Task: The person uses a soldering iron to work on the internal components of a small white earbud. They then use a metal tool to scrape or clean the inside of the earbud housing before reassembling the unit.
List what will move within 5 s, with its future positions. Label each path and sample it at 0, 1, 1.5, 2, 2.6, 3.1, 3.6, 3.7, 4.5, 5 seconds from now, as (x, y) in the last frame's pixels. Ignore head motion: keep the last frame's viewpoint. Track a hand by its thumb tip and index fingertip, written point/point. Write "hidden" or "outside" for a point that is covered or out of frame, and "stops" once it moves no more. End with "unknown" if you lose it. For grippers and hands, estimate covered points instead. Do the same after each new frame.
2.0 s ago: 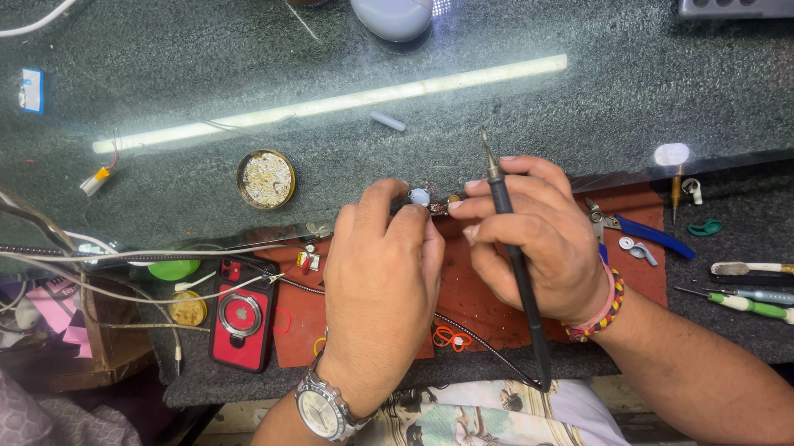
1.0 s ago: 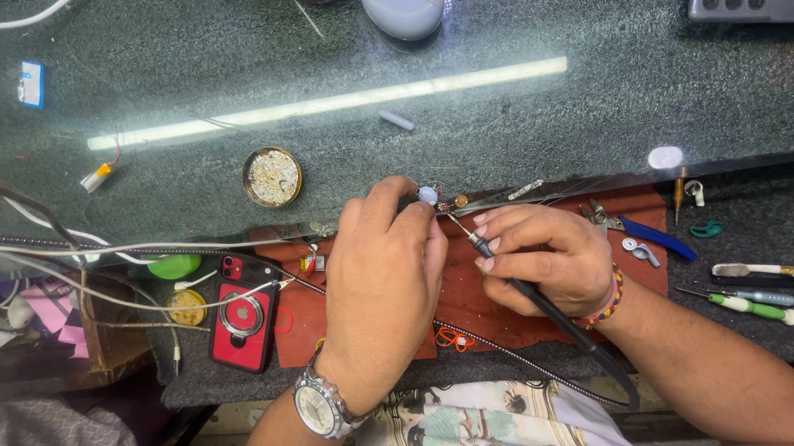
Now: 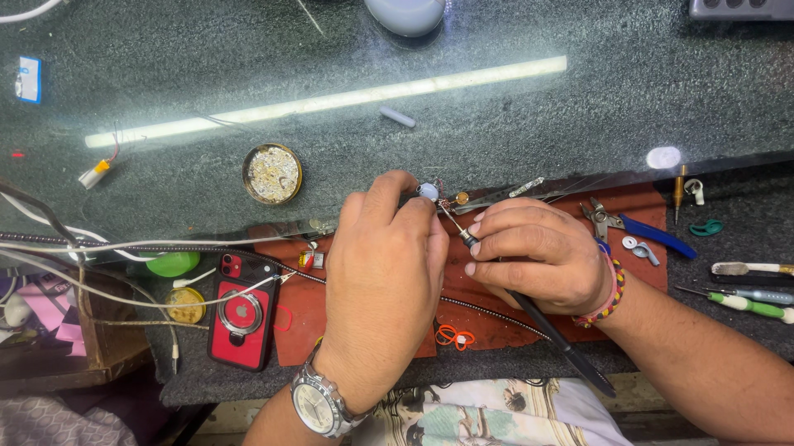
black soldering iron: (526, 302) (527, 304) (525, 306) (535, 280) (506, 270) (497, 278) (516, 274) (516, 275) (768, 391) (720, 348)
left hand: (434, 226)/(428, 211) (434, 225)/(429, 210) (434, 229)/(426, 212) (431, 230)/(423, 212) (430, 228)/(422, 212) (428, 233)/(422, 216) (425, 229)/(419, 215) (424, 229)/(419, 215) (425, 262)/(419, 237) (511, 242)/(503, 234)
right hand: (470, 279)/(476, 270) (470, 280)/(477, 273) (469, 282)/(474, 273) (481, 246)/(490, 240) (464, 230)/(455, 223) (454, 234)/(448, 228) (467, 227)/(470, 224) (468, 229)/(471, 226) (757, 303)/outside (689, 299)/(755, 315)

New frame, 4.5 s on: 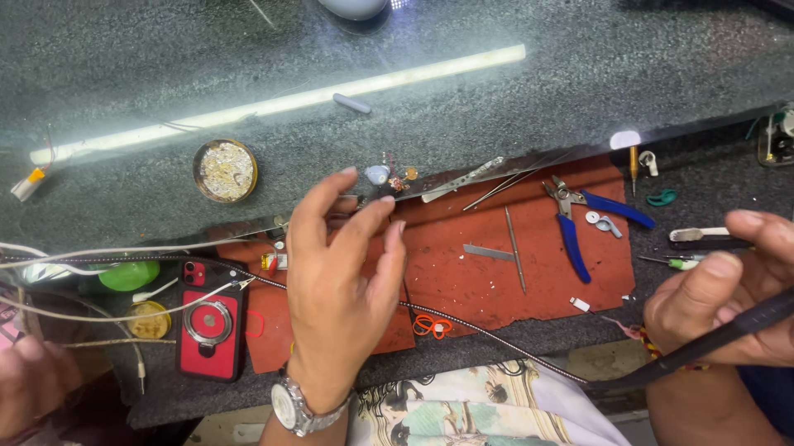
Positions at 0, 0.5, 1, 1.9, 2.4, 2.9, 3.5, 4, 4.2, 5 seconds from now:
black soldering iron: (732, 331) (686, 297) (677, 288) (660, 279) (658, 279) (603, 269) (475, 232) (456, 239) stops
thin metal tweezers: (499, 188) (499, 188) (349, 244) outside hidden hidden hidden hidden hidden hidden
left hand: (396, 233)/(386, 206) (483, 215)/(474, 208) (306, 319)/(301, 310) (95, 385)/(134, 372) outside/(30, 408) (358, 231)/(356, 206) (385, 202)/(379, 181) (381, 202)/(377, 181) (380, 201)/(376, 180) (375, 197)/(370, 176)
right hand: (716, 250)/(779, 240) (654, 254)/(715, 261) (644, 245)/(701, 248) (631, 237)/(683, 233) (627, 236)/(676, 232) (550, 237)/(583, 221) (432, 196)/(427, 178) (423, 210)/(406, 193) (421, 204)/(404, 185) (422, 204)/(411, 187)

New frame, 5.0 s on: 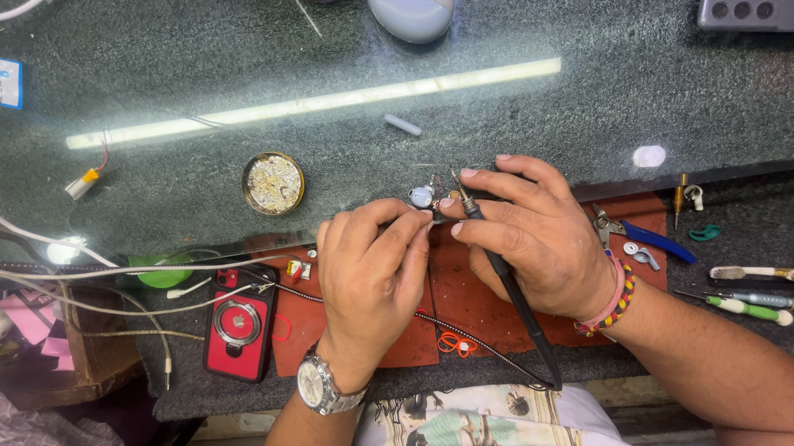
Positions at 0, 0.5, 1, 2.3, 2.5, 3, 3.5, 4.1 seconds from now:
black soldering iron: (505, 275) (507, 275) (538, 288) (547, 289) (546, 289) (545, 289) (543, 287) (539, 285)
opened white earbud with circuit board: (422, 197) (423, 195) (424, 193) (422, 188) (421, 188) (419, 185) (417, 184) (415, 180)
right hand: (468, 240)/(463, 227) (469, 237)/(465, 228) (478, 282)/(485, 243) (482, 262)/(485, 252) (483, 261)/(483, 253) (481, 259)/(480, 253) (476, 257)/(479, 252) (475, 252)/(475, 247)

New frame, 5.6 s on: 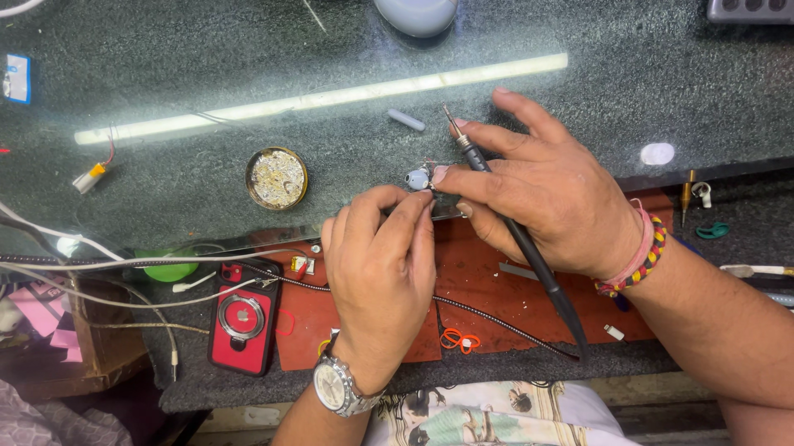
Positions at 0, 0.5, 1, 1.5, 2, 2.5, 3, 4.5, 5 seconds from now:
black soldering iron: (517, 232) (533, 236) (517, 241) (513, 228) (496, 230) (496, 229) (483, 244) (504, 271) (487, 264)
opened white earbud with circuit board: (418, 178) (417, 178) (414, 180) (417, 177) (404, 177) (401, 180) (396, 186) stops
left hand: (427, 213)/(424, 195) (423, 209)/(420, 192) (420, 210)/(414, 195) (416, 209)/(410, 192) (415, 209)/(409, 195) (414, 211)/(406, 195) (410, 216)/(400, 199) stops
right hand: (472, 203)/(444, 177) (468, 223)/(452, 182) (470, 216)/(444, 190) (464, 202)/(447, 180) (449, 202)/(439, 183) (446, 205)/(438, 186) (447, 215)/(429, 197) (446, 261)/(435, 224) (444, 238)/(429, 215)

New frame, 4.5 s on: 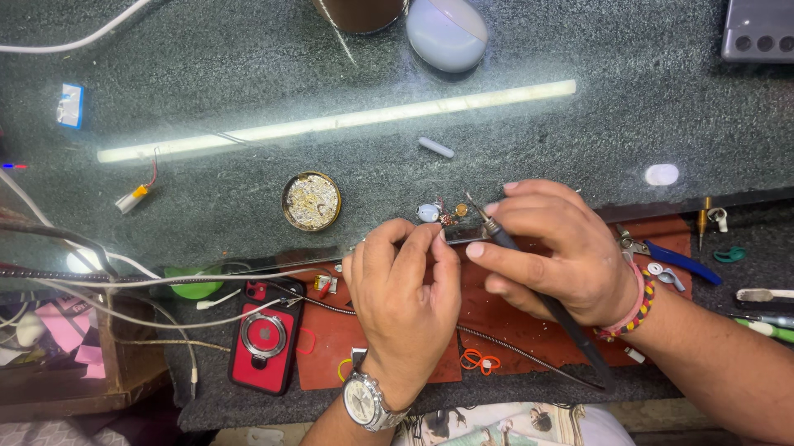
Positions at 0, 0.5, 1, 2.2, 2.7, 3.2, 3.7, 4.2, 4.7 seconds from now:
black soldering iron: (543, 297) (523, 289) (531, 289) (565, 306) (565, 308) (566, 311) (568, 306) (568, 300) (574, 307)
right hand: (483, 286)/(473, 250) (478, 263)/(467, 241) (481, 266)/(474, 242) (489, 279)/(493, 268) (490, 278)/(494, 269) (490, 281)/(494, 270) (496, 276)/(501, 270) (499, 271)/(504, 263) (500, 278)/(503, 273)

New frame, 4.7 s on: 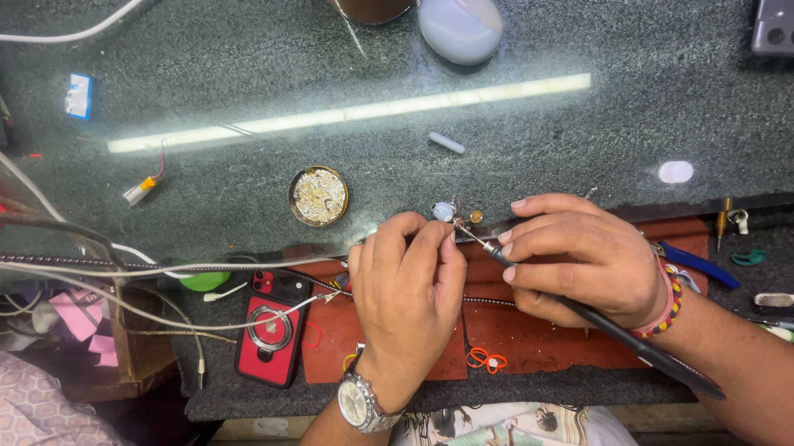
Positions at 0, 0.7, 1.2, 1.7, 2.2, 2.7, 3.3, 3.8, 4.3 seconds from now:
black soldering iron: (586, 312) (581, 302) (585, 302) (557, 282) (527, 280) (535, 274) (606, 288) (601, 301) (597, 299)
right hand: (509, 280)/(513, 275) (506, 278)/(506, 268) (507, 281)/(509, 271) (497, 288)/(498, 253) (483, 248)/(478, 241) (493, 249)/(487, 241) (563, 308)/(535, 265) (535, 294)/(542, 277) (529, 294)/(535, 276)

